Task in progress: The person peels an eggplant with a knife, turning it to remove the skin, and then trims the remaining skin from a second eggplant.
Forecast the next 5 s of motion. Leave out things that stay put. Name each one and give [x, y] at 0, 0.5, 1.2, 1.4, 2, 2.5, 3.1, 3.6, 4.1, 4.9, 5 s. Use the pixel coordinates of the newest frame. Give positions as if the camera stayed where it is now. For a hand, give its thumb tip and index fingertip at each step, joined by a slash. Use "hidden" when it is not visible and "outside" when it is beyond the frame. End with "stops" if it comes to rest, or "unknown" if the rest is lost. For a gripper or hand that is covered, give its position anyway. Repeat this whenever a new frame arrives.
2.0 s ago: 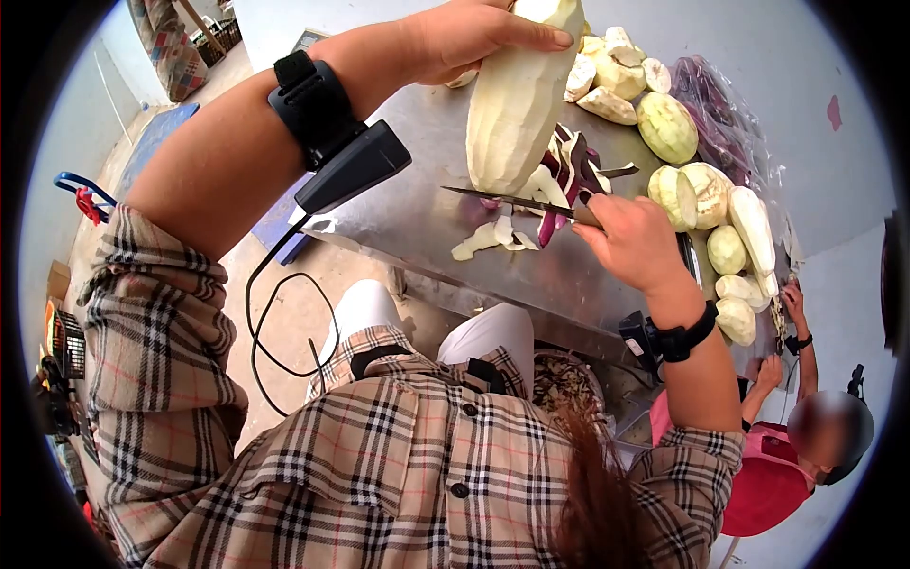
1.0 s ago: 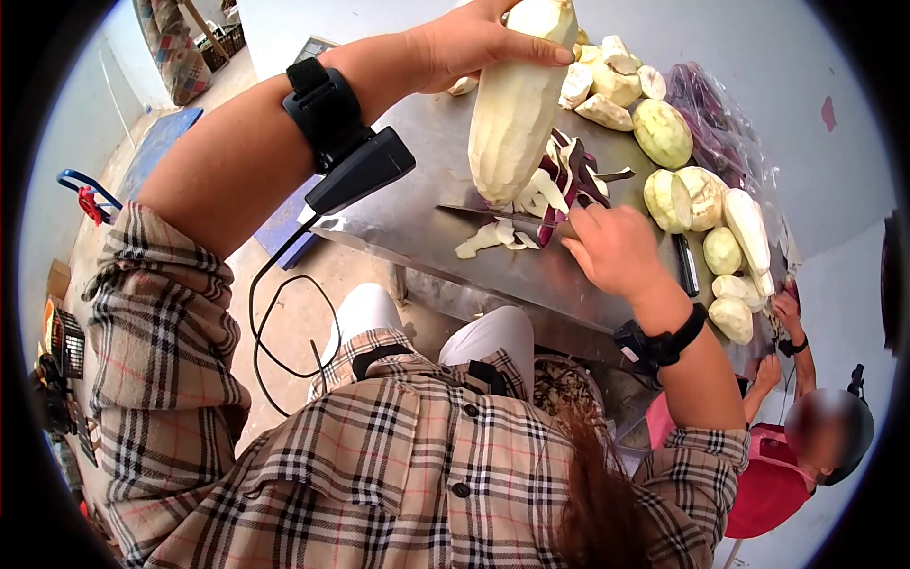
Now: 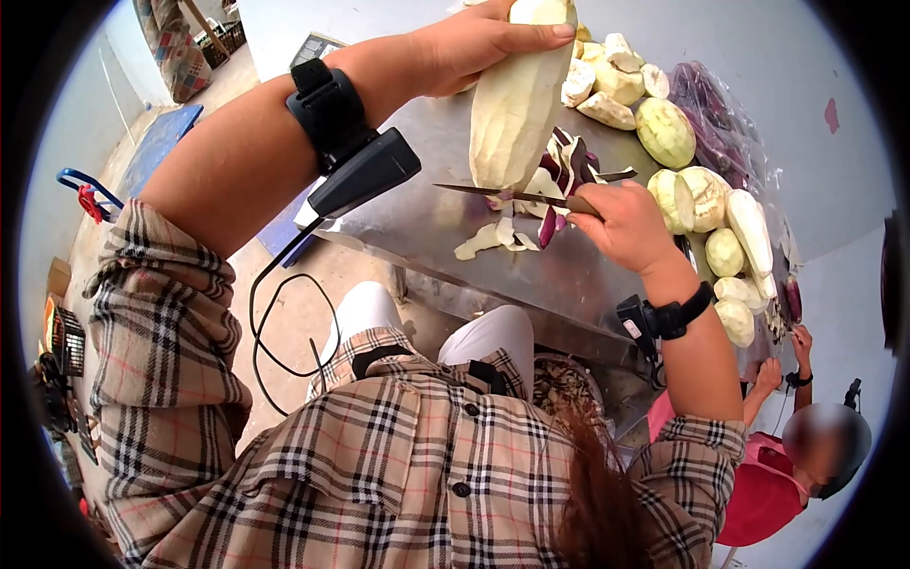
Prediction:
wooden-handled knife: [529, 198] [521, 199] [532, 217] [550, 220] [553, 201] [532, 201] [535, 211] [556, 219] [558, 209] [537, 223] [537, 224]
left hand: [578, 31]/[583, 30] [576, 33]/[578, 24] [547, 40]/[538, 13] [537, 52]/[537, 18] [538, 53]/[531, 14] [548, 53]/[541, 15] [557, 59]/[540, 14] [560, 69]/[532, 29] [566, 70]/[540, 31] [556, 58]/[520, 17] [554, 54]/[524, 14]
right hand: [568, 222]/[585, 208] [561, 221]/[578, 211] [572, 236]/[589, 226] [581, 239]/[601, 228] [597, 227]/[608, 222] [570, 226]/[595, 219] [570, 234]/[595, 228] [592, 239]/[612, 236] [591, 233]/[614, 228] [570, 247]/[596, 239] [573, 249]/[597, 241]

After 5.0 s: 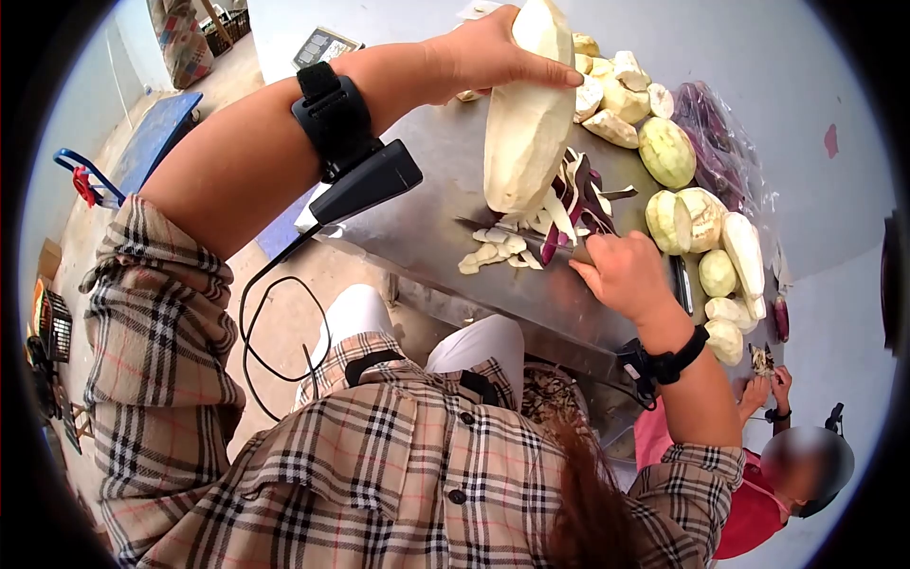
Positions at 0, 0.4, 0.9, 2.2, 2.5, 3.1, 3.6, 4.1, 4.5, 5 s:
large peeled eggplant: [530, 108] [532, 106] [536, 108] [548, 114] [544, 113] [550, 115] [550, 115] [551, 115] [555, 115] [561, 119]
wooden-handled knife: [540, 240] [560, 242] [568, 229] [555, 238] [570, 231] [551, 231] [543, 239] [564, 239] [569, 231] [538, 232]
left hand: [576, 74]/[546, 28] [559, 67]/[541, 44] [565, 74]/[552, 49] [593, 91]/[563, 51] [585, 86]/[564, 47] [598, 92]/[581, 53] [582, 98]/[558, 45] [585, 97]/[566, 58] [589, 100]/[559, 54] [598, 104]/[568, 59]
right hand: [575, 267]/[599, 260] [586, 266]/[612, 261] [593, 259]/[616, 254] [594, 263]/[614, 253] [598, 261]/[622, 256] [578, 259]/[605, 255] [576, 262]/[602, 259] [595, 264]/[621, 259] [596, 259]/[622, 254] [568, 257]/[597, 254]

